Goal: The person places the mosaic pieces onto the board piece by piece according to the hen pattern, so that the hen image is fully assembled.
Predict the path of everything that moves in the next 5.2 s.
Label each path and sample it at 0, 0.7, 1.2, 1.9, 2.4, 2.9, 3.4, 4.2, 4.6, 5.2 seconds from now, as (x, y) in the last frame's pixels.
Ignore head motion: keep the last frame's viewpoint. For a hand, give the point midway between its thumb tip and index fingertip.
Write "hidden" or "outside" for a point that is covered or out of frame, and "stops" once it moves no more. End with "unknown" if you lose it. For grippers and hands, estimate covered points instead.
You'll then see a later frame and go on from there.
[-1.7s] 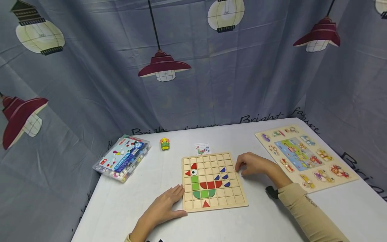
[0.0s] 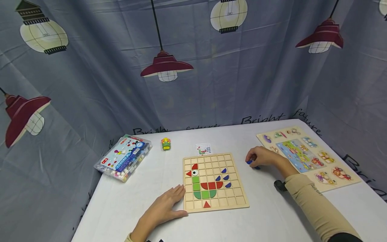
blue semicircle mosaic piece: (249, 162) (249, 163) (246, 165) (232, 169) stops
right hand: (253, 165) (254, 166) (251, 167) (237, 171) (235, 172) (235, 172) (238, 172) (257, 167) (262, 170) (261, 171)

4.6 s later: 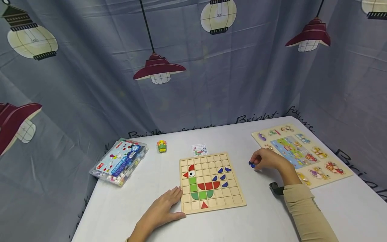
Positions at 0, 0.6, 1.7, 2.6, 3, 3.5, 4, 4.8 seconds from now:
blue semicircle mosaic piece: (253, 165) (252, 166) (248, 168) (231, 175) stops
right hand: (258, 168) (257, 170) (253, 171) (237, 177) (234, 179) (234, 179) (234, 179) (245, 169)

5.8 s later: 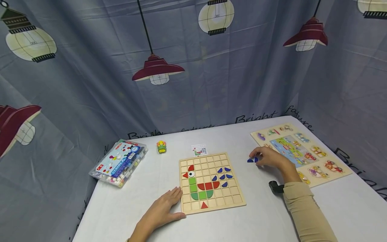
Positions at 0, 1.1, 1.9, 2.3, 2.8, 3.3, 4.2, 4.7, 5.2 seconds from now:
blue semicircle mosaic piece: (256, 160) (257, 163) (256, 165) (255, 169) (240, 178) (232, 183) stops
right hand: (257, 162) (261, 166) (261, 168) (259, 171) (245, 180) (237, 185) (237, 186) (237, 186) (256, 171)

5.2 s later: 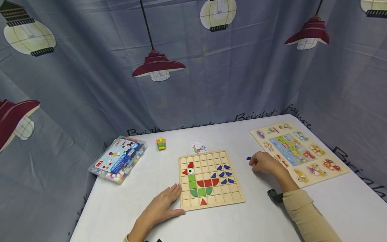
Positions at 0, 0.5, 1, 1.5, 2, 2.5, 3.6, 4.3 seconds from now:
blue semicircle mosaic piece: (249, 159) (247, 156) (245, 155) (245, 156) (244, 159) (241, 165) (233, 187) (232, 188)
right hand: (256, 169) (254, 161) (250, 158) (250, 159) (248, 160) (246, 168) (238, 190) (238, 192)

